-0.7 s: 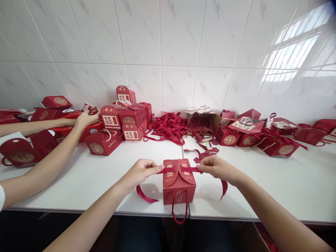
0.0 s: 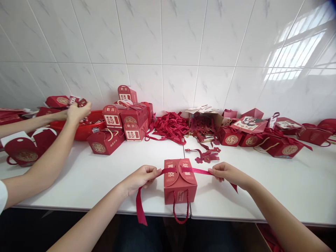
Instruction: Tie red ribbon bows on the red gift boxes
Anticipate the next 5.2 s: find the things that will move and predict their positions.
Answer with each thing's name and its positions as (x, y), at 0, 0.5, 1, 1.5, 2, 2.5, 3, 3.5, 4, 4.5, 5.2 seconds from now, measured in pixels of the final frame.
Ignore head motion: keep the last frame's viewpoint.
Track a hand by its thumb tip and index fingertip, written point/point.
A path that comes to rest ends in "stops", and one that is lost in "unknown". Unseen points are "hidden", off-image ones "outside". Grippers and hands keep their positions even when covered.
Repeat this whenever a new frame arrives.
red gift box with double-happiness print: (180, 181) (180, 181) (180, 182) (180, 182) (181, 184) (182, 186) (182, 187) (183, 187) (182, 188) (183, 186) (178, 180)
red satin ribbon: (180, 169) (185, 165) (183, 165) (184, 162) (190, 160) (193, 158) (194, 157) (195, 157) (180, 129) (178, 135) (178, 165)
left hand: (163, 168)/(151, 177) (155, 165)/(151, 169) (160, 193)/(160, 190) (142, 167)/(145, 164) (137, 132)/(138, 131) (163, 105)/(163, 103) (164, 103)/(167, 101) (168, 101)/(173, 108) (182, 129)/(181, 137) (175, 129)/(183, 140) (135, 172)/(136, 174)
right hand: (207, 170)/(219, 180) (211, 167)/(214, 174) (196, 186)/(195, 190) (213, 158)/(214, 162) (224, 134)/(225, 137) (213, 104)/(207, 110) (212, 99)/(205, 107) (202, 99)/(202, 108) (183, 122)/(178, 133) (187, 136)/(175, 132) (216, 165)/(213, 163)

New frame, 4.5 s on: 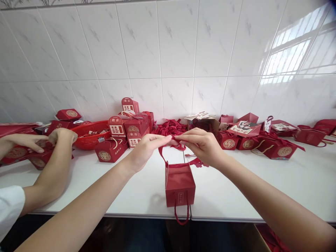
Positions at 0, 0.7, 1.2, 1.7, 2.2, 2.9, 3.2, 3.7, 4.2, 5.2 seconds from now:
red gift box with double-happiness print: (180, 185) (179, 184) (180, 184) (183, 185) (185, 195) (185, 196) (187, 196) (184, 190) (185, 192) (245, 157)
red satin ribbon: (175, 141) (178, 169) (177, 170) (180, 172) (179, 172) (180, 171) (183, 172) (184, 174) (183, 175) (248, 147)
left hand: (173, 137)/(179, 145) (140, 177)/(140, 179) (173, 173)/(166, 170) (164, 176)/(162, 181) (177, 174)/(181, 178) (173, 176)/(180, 181) (177, 176)/(185, 182) (169, 175)/(170, 178) (169, 173)/(165, 183) (167, 197)/(168, 176)
right hand: (183, 142)/(173, 139) (213, 168)/(211, 166) (185, 169)/(185, 162) (201, 170)/(204, 180) (181, 172)/(184, 178) (184, 180)/(183, 179) (186, 182)/(187, 179) (196, 175)/(199, 176) (199, 178)/(204, 179) (248, 171)/(258, 154)

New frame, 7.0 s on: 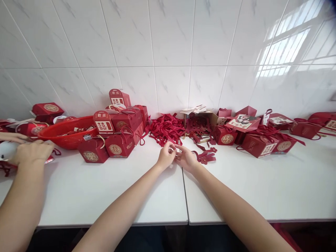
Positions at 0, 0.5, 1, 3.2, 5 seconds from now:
red satin ribbon: (174, 148) (178, 144) (178, 140) hidden (205, 177)
left hand: (175, 151)/(174, 149) (171, 148)/(170, 148) (155, 139)/(153, 137) (186, 192)/(182, 177) (167, 172)/(165, 174)
right hand: (177, 147)/(174, 145) (196, 138)/(192, 136) (208, 136)/(208, 134) unknown

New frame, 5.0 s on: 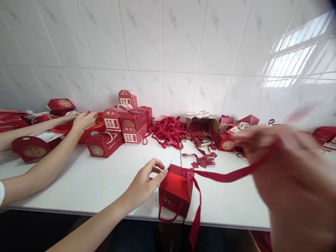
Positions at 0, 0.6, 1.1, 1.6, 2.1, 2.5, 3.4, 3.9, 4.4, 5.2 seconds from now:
red gift box with gold lettering: (176, 191) (180, 194) (181, 193) (182, 192) (179, 192) (179, 192) (180, 192) (181, 191) (181, 193) (183, 190)
red satin ribbon: (202, 174) (198, 198) (198, 196) (182, 172) (186, 176) (186, 174) (181, 177) (190, 171) (192, 168) (196, 164)
left hand: (168, 168)/(165, 171) (166, 170)/(165, 173) (168, 165)/(167, 173) (159, 165)/(155, 170) (170, 171)/(162, 181) (172, 170)/(163, 176) (160, 195)/(164, 195) (140, 156)/(144, 152) (167, 123)/(170, 123) (180, 116)/(186, 128)
right hand: (243, 140)/(232, 146) (176, 171)/(181, 183) (176, 169)/(178, 178) (198, 180)/(200, 189) (198, 175)/(200, 178) (203, 173)/(200, 175) (203, 204)/(203, 210) (221, 158)/(215, 155) (211, 125)/(206, 127) (204, 118)/(202, 120)

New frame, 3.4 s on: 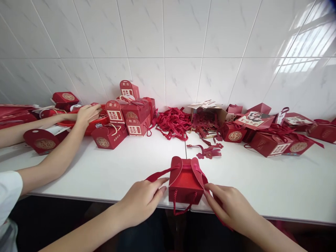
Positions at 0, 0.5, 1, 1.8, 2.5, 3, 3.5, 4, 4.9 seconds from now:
red gift box with gold lettering: (186, 182) (186, 181) (188, 183) (190, 181) (189, 180) (187, 177) (188, 177) (189, 177) (194, 177)
red satin ribbon: (186, 167) (196, 161) (199, 159) (203, 154) (186, 135) (188, 159) (188, 165) (189, 167) (195, 163)
left hand: (166, 184)/(170, 184) (144, 147)/(148, 143) (171, 110)/(175, 111) (186, 102)/(193, 116) (184, 119)/(183, 137) (137, 150)/(129, 161) (175, 163)/(169, 158) (172, 159)/(163, 169) (185, 167)/(191, 168)
right hand: (210, 193)/(209, 199) (230, 148)/(223, 145) (222, 112)/(216, 115) (215, 103)/(211, 106) (206, 134)/(191, 135) (241, 156)/(250, 168) (211, 158)/(206, 158) (210, 165)/(221, 177) (197, 166)/(193, 171)

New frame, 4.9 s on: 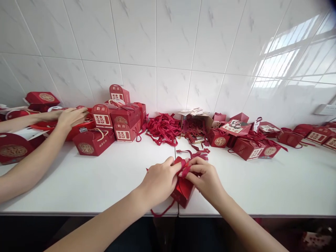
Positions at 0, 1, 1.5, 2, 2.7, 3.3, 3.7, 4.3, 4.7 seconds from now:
red gift box with gold lettering: (182, 183) (178, 186) (177, 186) (179, 194) (192, 194) (248, 156) stops
red satin ribbon: (183, 169) (181, 169) (176, 174) (178, 182) (190, 182) (252, 146) stops
left hand: (174, 174)/(179, 175) (173, 167)/(175, 172) (172, 168)/(165, 176) (160, 171)/(150, 186) (145, 158)/(151, 160) (159, 152)/(159, 143) (160, 147)/(161, 148) (159, 147)/(161, 148) (156, 146)/(158, 147)
right hand: (185, 172)/(181, 177) (193, 174)/(193, 174) (193, 171)/(195, 174) (198, 183)/(200, 185) (200, 209)/(193, 166) (177, 168)/(177, 153) (164, 144)/(165, 147) (174, 141)/(174, 143) (179, 139)/(179, 140)

